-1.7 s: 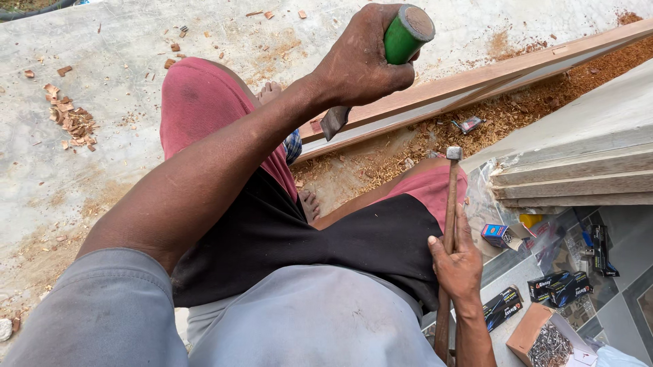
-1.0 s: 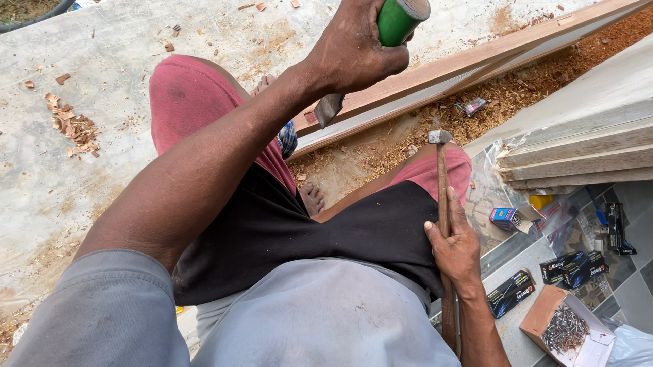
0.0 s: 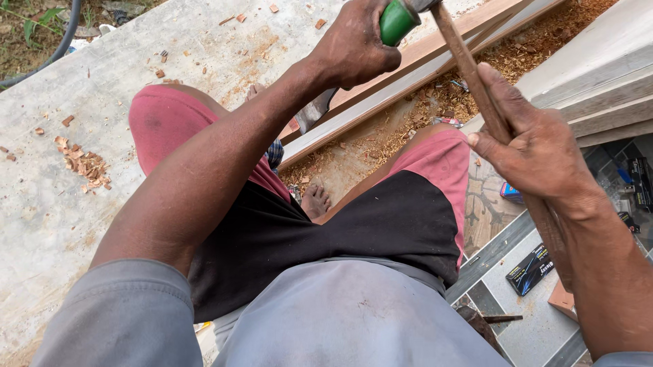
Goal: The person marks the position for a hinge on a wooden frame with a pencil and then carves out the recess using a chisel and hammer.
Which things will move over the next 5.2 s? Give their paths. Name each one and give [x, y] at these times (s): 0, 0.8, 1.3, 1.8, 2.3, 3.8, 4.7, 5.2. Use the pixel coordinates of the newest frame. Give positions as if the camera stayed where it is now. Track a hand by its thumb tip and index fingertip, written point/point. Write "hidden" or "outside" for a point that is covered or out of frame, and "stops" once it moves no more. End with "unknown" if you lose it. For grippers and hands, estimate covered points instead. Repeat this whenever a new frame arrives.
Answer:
green-handled chisel: [391, 31] [407, 35] [403, 43] outside [281, 40] [342, 47] [303, 47] [377, 4]
hammer with long wooden handle: [499, 127] [502, 136] [477, 146] [478, 197] [463, 195] [454, 196] [434, 107] [495, 176]
left hand: [392, 55]/[399, 4] [398, 67]/[402, 39] [398, 70]/[398, 55] [325, 1]/[329, 7] [321, 23]/[313, 14] [354, 60]/[352, 35] [329, 65]/[326, 53] [398, 23]/[392, 8]
right hand: [476, 133]/[501, 54] [478, 138]/[503, 67] [457, 151]/[476, 87] [459, 197]/[489, 149] [445, 197]/[475, 157] [435, 200]/[460, 158] [439, 137]/[440, 57] [471, 185]/[510, 129]

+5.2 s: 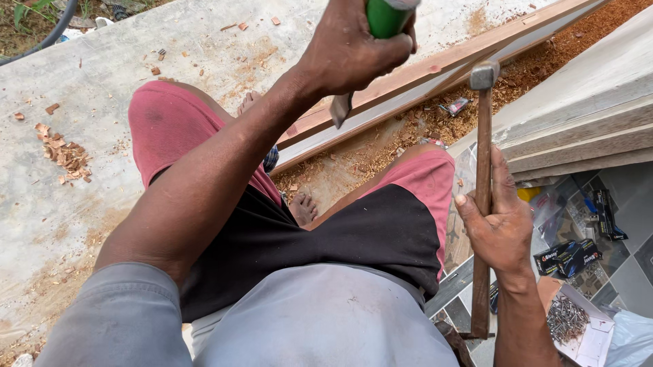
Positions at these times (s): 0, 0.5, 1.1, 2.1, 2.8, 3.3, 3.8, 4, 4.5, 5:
green-handled chisel: [383, 24] [382, 36] [384, 38] [410, 41] [415, 48] [368, 90] [412, 64] [366, 95] [399, 55] [357, 76]
hammer with long wooden handle: [483, 192] [446, 228] [440, 224] [495, 141] [514, 144] [536, 170] [480, 165] [516, 156] [474, 168] [465, 205]
left hand: [401, 43]/[396, 29] [396, 57]/[391, 33] [395, 57]/[391, 30] [412, 64]/[408, 29] [413, 68]/[405, 63] [410, 73]/[404, 70] [409, 81]/[403, 73] [405, 83]/[402, 73] [397, 72]/[398, 50] [405, 33]/[390, 41]
right hand: [460, 200]/[499, 149] [429, 227]/[454, 188] [422, 225]/[447, 186] [473, 146]/[491, 76] [505, 135]/[518, 123] [509, 140]/[522, 107] [488, 147]/[517, 92] [491, 138]/[526, 84] [459, 164]/[486, 113] [450, 202]/[482, 166]

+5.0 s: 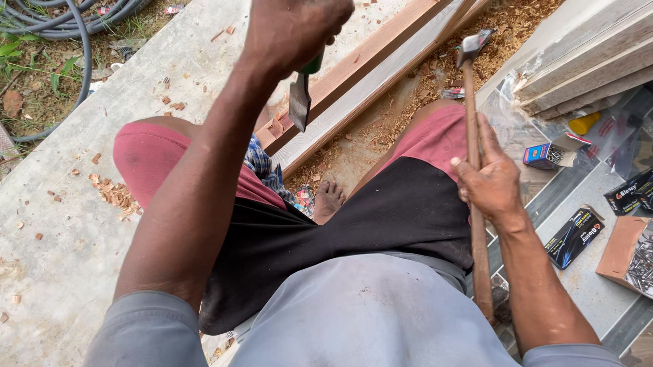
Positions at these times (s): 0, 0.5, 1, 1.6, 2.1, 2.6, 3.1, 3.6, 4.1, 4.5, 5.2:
green-handled chisel: [308, 63] [301, 75] [305, 91] [323, 71] [323, 73] [322, 74] [319, 79] [312, 78] [310, 76] [340, 20] [197, 82]
hammer with long wooden handle: [473, 163] [457, 171] [569, 107] [476, 100] [497, 95] [511, 115] [465, 114] [456, 125] [465, 112] [458, 119] [471, 188]
left hand: [340, 0]/[330, 14] [330, 12]/[325, 20] [356, 12]/[348, 28] [359, 23]/[355, 27] [362, 35]/[358, 36] [359, 38]/[354, 47] [356, 41]/[349, 38] [347, 37]/[341, 34] [343, 39]/[334, 35] [347, 42]/[336, 15] [229, 52]/[210, 34]
right hand: [455, 164]/[484, 114] [436, 172]/[458, 122] [506, 78]/outside [457, 94]/[459, 28] [468, 100]/[473, 51] [462, 101]/[470, 60] [440, 121]/[450, 50] [451, 109]/[474, 36] [438, 118]/[445, 44] [432, 126]/[436, 56] [453, 182]/[472, 132]

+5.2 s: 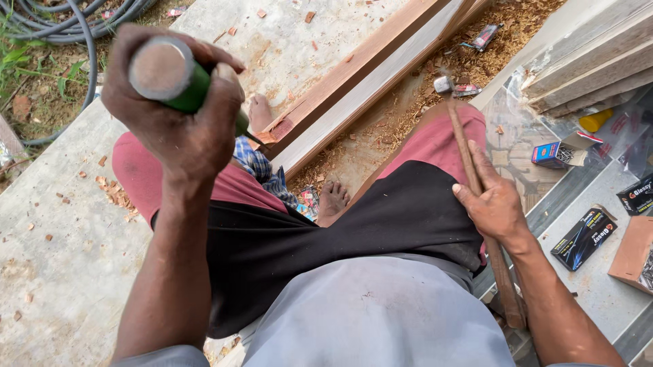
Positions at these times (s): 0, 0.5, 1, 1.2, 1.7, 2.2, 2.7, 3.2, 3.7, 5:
green-handled chisel: [192, 94] [234, 83] [297, 43] [323, 22] [302, 106] [308, 101] [310, 102] [303, 111] [303, 112] [176, 77]
hammer with long wooden handle: [476, 190] [476, 181] [477, 181] [478, 180] [555, 94] [594, 93] [504, 104] [509, 97] [511, 105] [435, 194]
left hand: [224, 61]/[203, 44] [261, 59]/[243, 50] [328, 32]/[318, 20] [344, 24]/[329, 5] [354, 11]/[345, 23] [361, 11]/[356, 36] [362, 24]/[365, 31] [361, 32]/[360, 43] [367, 41]/[357, 52] [201, 54]/[188, 50]
right hand: [458, 183]/[477, 133] [457, 184]/[480, 136] [457, 182]/[482, 134] [459, 182]/[482, 134] [516, 107]/[546, 37] [505, 73]/[515, 31] [465, 105]/[459, 32] [469, 99]/[465, 25] [465, 118]/[468, 39] [423, 208]/[432, 156]

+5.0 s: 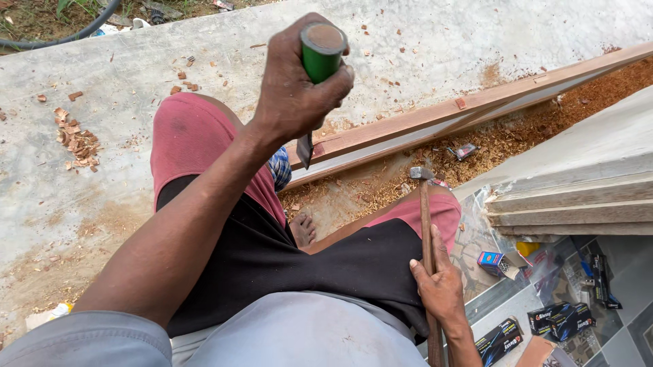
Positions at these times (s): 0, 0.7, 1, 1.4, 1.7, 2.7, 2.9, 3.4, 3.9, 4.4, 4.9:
green-handled chisel: [319, 67] [370, 115] [360, 101] [352, 101] [390, 120] [414, 78] [407, 77] [432, 83] [438, 89] [437, 91] [445, 96]
hammer with long wooden handle: [428, 257] [421, 257] [474, 237] [493, 187] [533, 206] [443, 262] [443, 263] [473, 252] [554, 204] [588, 268] [589, 214]
left hand: [352, 63]/[345, 55] [383, 122]/[381, 104] [377, 108]/[368, 96] [370, 114]/[363, 102] [406, 129]/[409, 113] [426, 94]/[420, 83] [426, 93]/[418, 81] [437, 96]/[438, 73] [440, 105]/[440, 89] [445, 104]/[451, 81] [444, 111]/[449, 81]
right hand: [413, 265]/[437, 225] [407, 260]/[427, 221] [459, 240]/[490, 196] [473, 202]/[503, 130] [494, 231]/[559, 183] [427, 271]/[453, 237] [427, 273]/[455, 238] [459, 250]/[492, 210] [526, 198]/[575, 130] [621, 196]/[598, 214] [544, 190]/[605, 137]

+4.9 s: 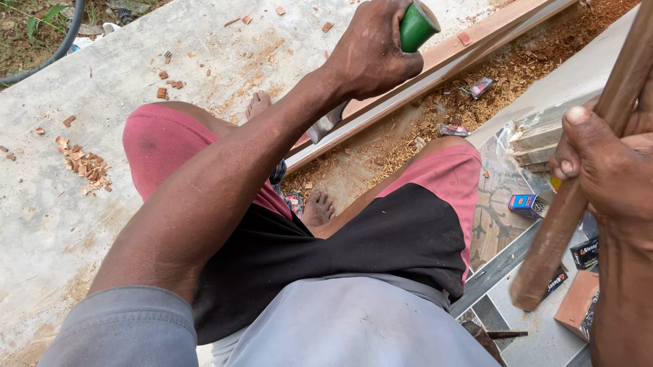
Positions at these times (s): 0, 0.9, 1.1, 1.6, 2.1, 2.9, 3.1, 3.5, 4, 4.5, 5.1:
green-handled chisel: [411, 36] [417, 35] [412, 42] [413, 42] [400, 48] [379, 22] [380, 22] [411, 32] [404, 32] [403, 36] [401, 45]
hammer with long wooden handle: [597, 143] [497, 166] [533, 155] [505, 162] [491, 167] [462, 209] [461, 211] [567, 141] [504, 161] [529, 154] [500, 163]
left hand: [414, 54]/[411, 17] [413, 57]/[411, 36] [410, 59]/[409, 40] [409, 62]/[407, 43] [401, 66]/[399, 50] [395, 31]/[386, 12] [399, 32]/[392, 8] [416, 44]/[421, 13] [406, 44]/[411, 7] [407, 51]/[409, 22] [405, 61]/[408, 32]
right hand: [540, 124]/[608, 42] [492, 159]/[529, 93] [504, 151]/[544, 89] [487, 163]/[526, 97] [467, 169]/[494, 102] [445, 210]/[471, 165] [444, 209]/[468, 163] [525, 130]/[590, 66] [483, 155]/[520, 80] [505, 143]/[544, 73] [485, 157]/[513, 91]

